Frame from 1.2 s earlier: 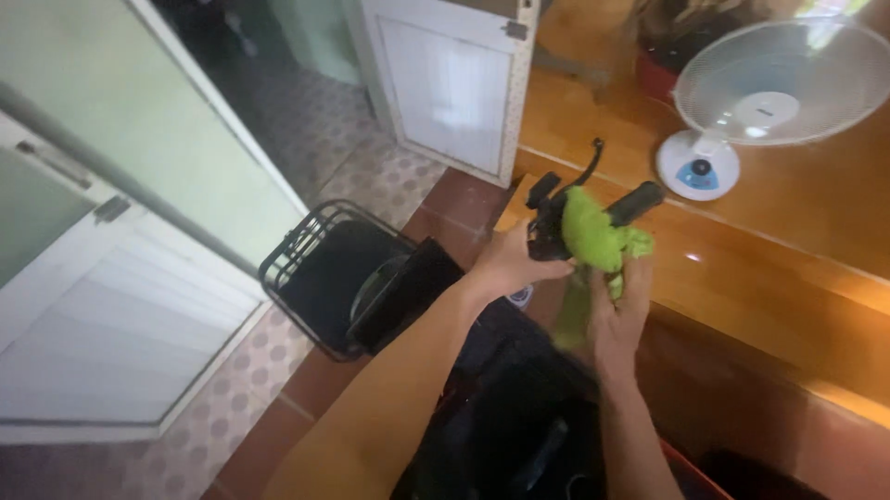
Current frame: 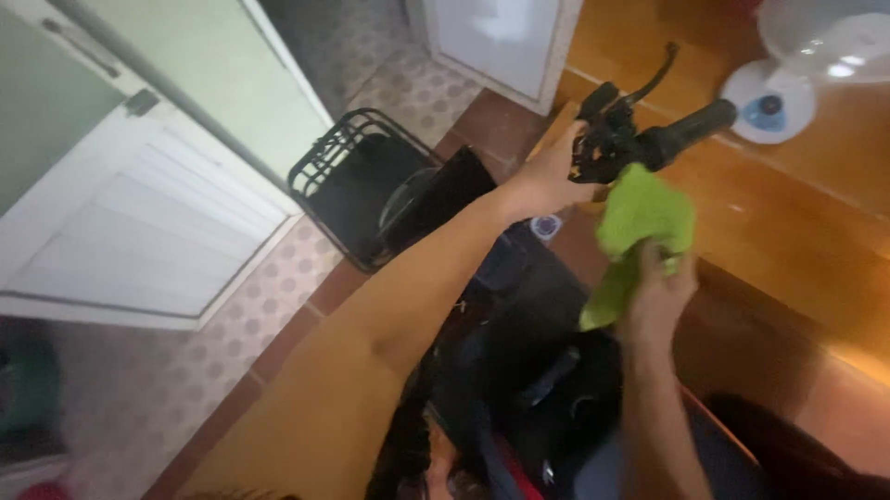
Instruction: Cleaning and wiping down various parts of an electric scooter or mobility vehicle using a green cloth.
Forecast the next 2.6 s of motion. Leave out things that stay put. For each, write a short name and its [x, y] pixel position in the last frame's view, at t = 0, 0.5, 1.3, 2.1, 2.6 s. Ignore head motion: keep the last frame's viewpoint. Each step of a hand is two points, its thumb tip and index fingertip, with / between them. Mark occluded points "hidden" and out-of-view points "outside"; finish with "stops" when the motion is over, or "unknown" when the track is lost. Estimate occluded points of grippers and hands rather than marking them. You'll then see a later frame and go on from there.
green cleaning cloth: [641, 226] [552, 234] [515, 272] [423, 299] [438, 323]
left hand: [605, 193]/[584, 121] [461, 249]/[465, 214] [379, 230]/[386, 206] [394, 310]/[387, 286] [435, 321]/[432, 301]
right hand: [638, 236]/[648, 223] [545, 244]/[533, 236] [496, 285]/[490, 281] [458, 337]/[459, 333] [514, 386]/[518, 365]

